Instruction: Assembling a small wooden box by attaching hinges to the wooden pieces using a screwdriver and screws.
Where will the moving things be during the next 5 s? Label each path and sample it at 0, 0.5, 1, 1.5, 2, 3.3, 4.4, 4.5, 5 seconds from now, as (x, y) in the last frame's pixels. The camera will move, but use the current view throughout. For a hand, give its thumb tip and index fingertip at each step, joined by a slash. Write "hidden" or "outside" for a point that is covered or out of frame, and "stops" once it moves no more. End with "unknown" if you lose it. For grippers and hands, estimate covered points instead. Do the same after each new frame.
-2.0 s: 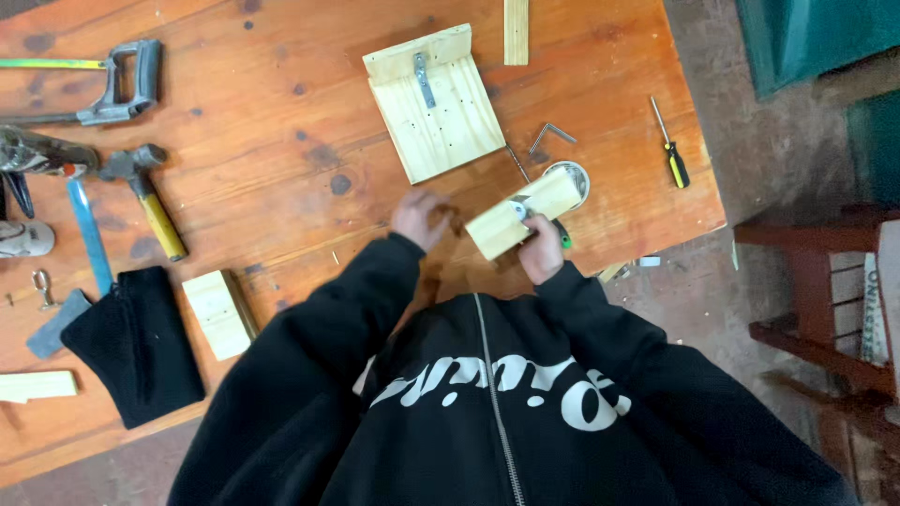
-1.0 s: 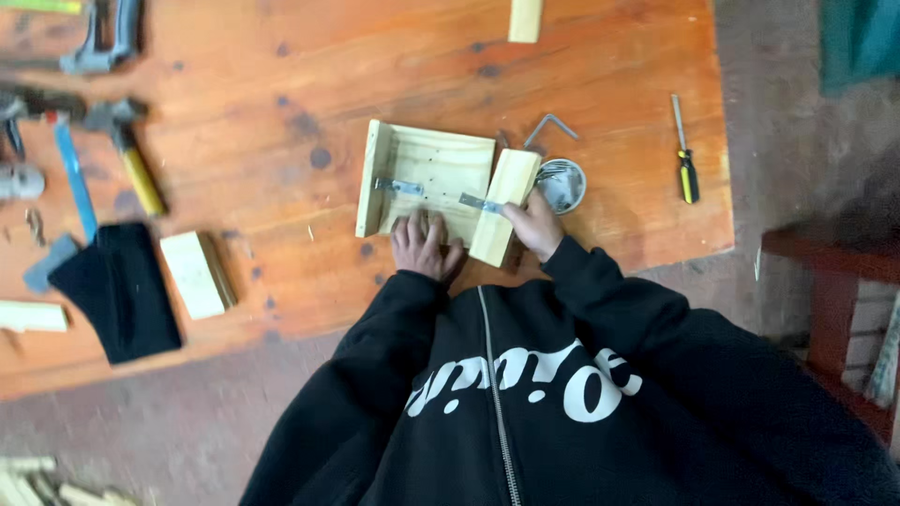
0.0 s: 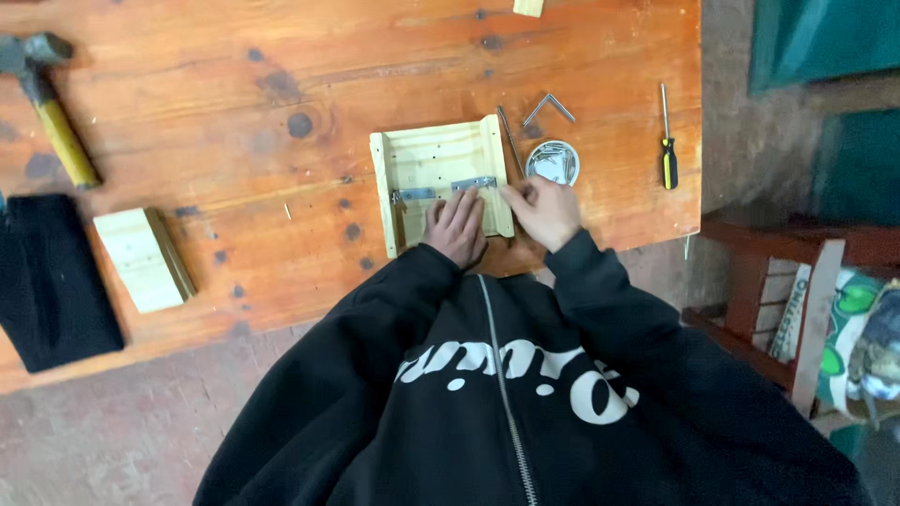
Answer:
wooden base panel with side wall and metal bracket: (436, 180) (431, 181) (454, 186) (457, 189) (454, 188) (448, 187) (438, 186) stops
small wooden side piece with metal bracket: (496, 174) (525, 168) stops
green and black screwdriver: (513, 152) (513, 152) (513, 152) (513, 152) (513, 152) (513, 152) (513, 152) (513, 152) (529, 185)
left hand: (479, 226)/(482, 201) (473, 223)/(477, 201) (500, 219)/(499, 199) (504, 216)/(503, 197) (503, 217)/(500, 196) (473, 210)/(472, 207) (480, 213)/(464, 191) stops
right hand: (502, 188)/(518, 195) (534, 201)/(538, 199) (540, 179)/(536, 170) (533, 181)/(528, 177) (538, 184)/(538, 183) (483, 211)/(489, 205) (456, 178)/(469, 175) (458, 181)/(470, 176) (459, 181)/(461, 177)

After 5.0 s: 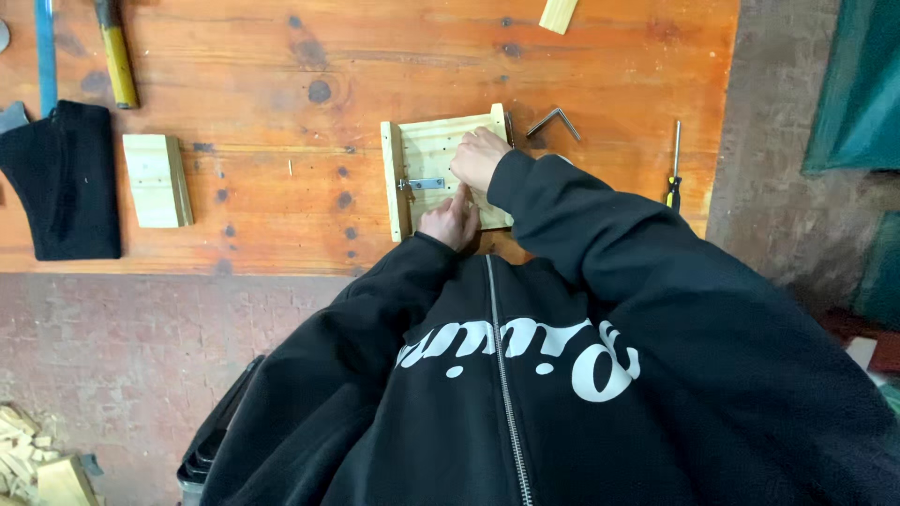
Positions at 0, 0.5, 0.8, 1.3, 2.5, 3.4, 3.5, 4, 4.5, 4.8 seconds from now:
green and black screwdriver: (525, 218) (525, 212) (531, 208) (594, 168) (531, 169) (532, 157) (525, 155) (517, 162) (499, 169) (495, 169)
left hand: (475, 209)/(466, 183) (468, 190)/(464, 177) stops
right hand: (466, 174)/(468, 171) (522, 232)/(531, 220) (521, 223)/(537, 199) (586, 173)/(584, 162) (528, 175)/(529, 166) (524, 151)/(534, 137) (521, 164)/(522, 143) (528, 166)/(513, 161) (520, 172)/(504, 178) (517, 174)/(504, 179)

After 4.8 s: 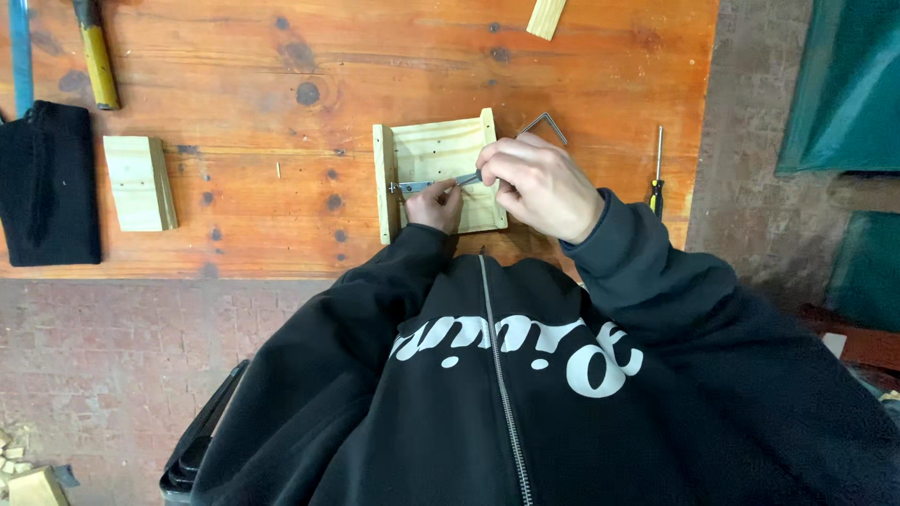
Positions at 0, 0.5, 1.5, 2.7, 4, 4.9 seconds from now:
green and black screwdriver: (485, 174) (479, 179) (487, 180) (477, 177) (472, 184) (479, 191)
left hand: (457, 188)/(455, 183) (456, 188)/(456, 183) (459, 187)/(456, 181) (457, 193)/(453, 185) (479, 189)/(479, 177) (488, 197)/(493, 185)
right hand: (506, 179)/(494, 184) (502, 183)/(491, 192) (497, 178)/(479, 181) (489, 193)/(476, 175) (483, 193)/(462, 166) (469, 208)/(474, 196)

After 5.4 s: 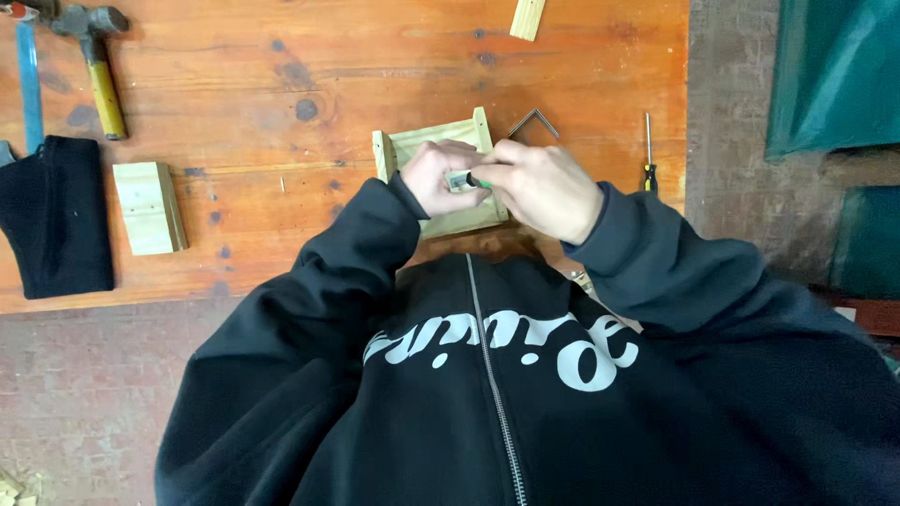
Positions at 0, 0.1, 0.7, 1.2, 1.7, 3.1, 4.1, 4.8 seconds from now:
wooden base panel with side wall and metal bracket: (435, 176) (435, 176) (435, 176) (435, 176) (436, 172) (431, 153) (432, 152) (431, 160)
green and black screwdriver: (477, 180) (479, 174) (479, 163) (479, 167) (479, 154) (597, 153) (508, 208) (508, 208)
left hand: (494, 192)/(492, 173) (498, 188)/(496, 154) (488, 172)/(485, 155) (491, 176)/(487, 166) (456, 200)/(455, 181) (449, 168)/(449, 166) (461, 175)/(455, 166) (462, 183)/(457, 173)
right hand: (489, 183)/(483, 180) (486, 182)/(490, 171) (474, 171)/(491, 164) (479, 174)/(492, 168) (480, 160)/(485, 153) (613, 158)/(617, 137) (515, 201)/(527, 200) (528, 190)/(525, 188)

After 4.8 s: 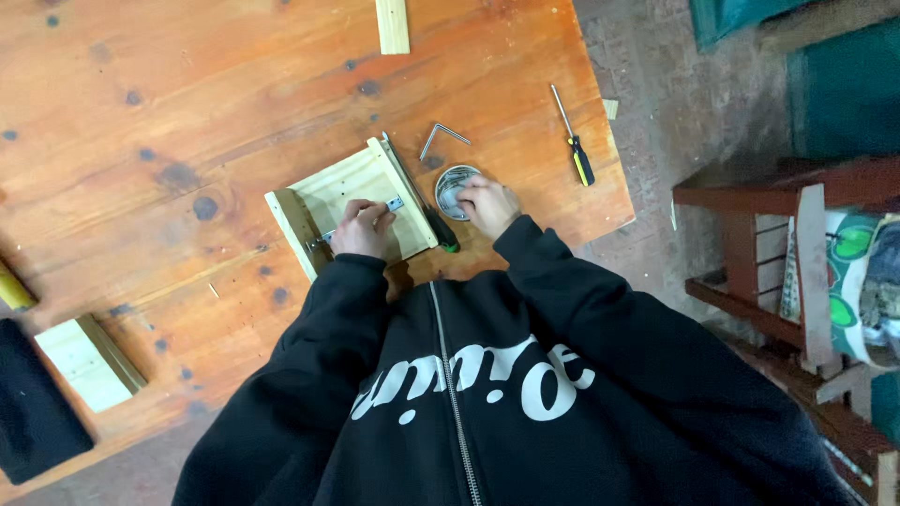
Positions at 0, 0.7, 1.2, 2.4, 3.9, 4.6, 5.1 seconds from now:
green and black screwdriver: (440, 229) (440, 229) (440, 229) hidden (451, 234) (427, 232) (401, 215)
right hand: (459, 203)/(457, 201) (399, 213)/(399, 209) (396, 200)/(396, 199) (384, 199)/(391, 204) (447, 239)/(454, 224) (428, 220)/(426, 217) (409, 217)/(397, 203)

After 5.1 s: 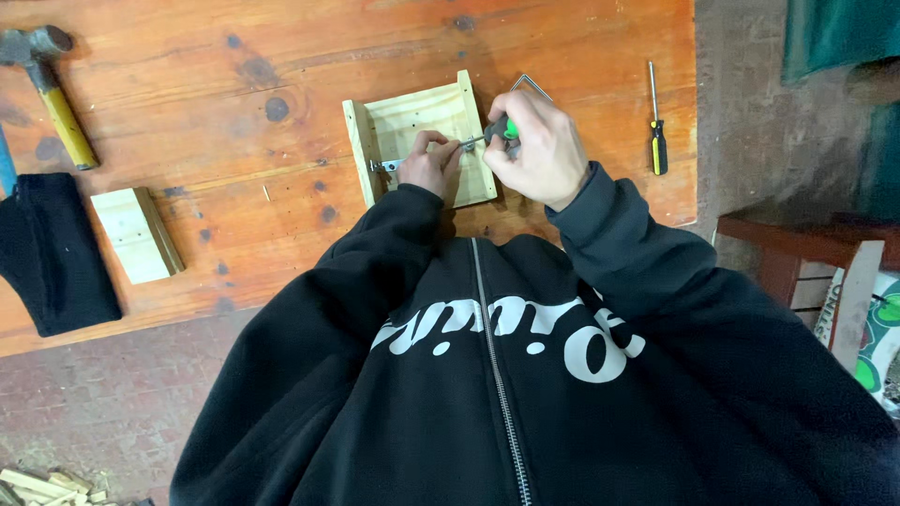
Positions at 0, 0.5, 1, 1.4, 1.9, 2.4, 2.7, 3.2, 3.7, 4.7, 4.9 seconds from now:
green and black screwdriver: (501, 129) (486, 116) (476, 128) (465, 120) (462, 120) (453, 129) (457, 139) (463, 131) (469, 124) (469, 132) (584, 89)
left hand: (461, 149)/(458, 145) (462, 149)/(458, 144) (454, 158)/(452, 151) (447, 153)/(451, 141) (477, 131)/(470, 120) (475, 137)/(462, 120) (466, 148)/(460, 132) (483, 149)/(481, 124) (447, 161)/(445, 156) (458, 159)/(454, 150) (448, 175)/(441, 155)
right hand: (502, 138)/(496, 118) (481, 126)/(483, 100) (489, 133)/(472, 115) (475, 123)/(463, 114) (463, 122)/(458, 108) (449, 144)/(463, 129) (459, 155)/(472, 146) (468, 139)/(476, 141) (498, 116)/(466, 115) (484, 125)/(490, 129) (571, 97)/(562, 87)

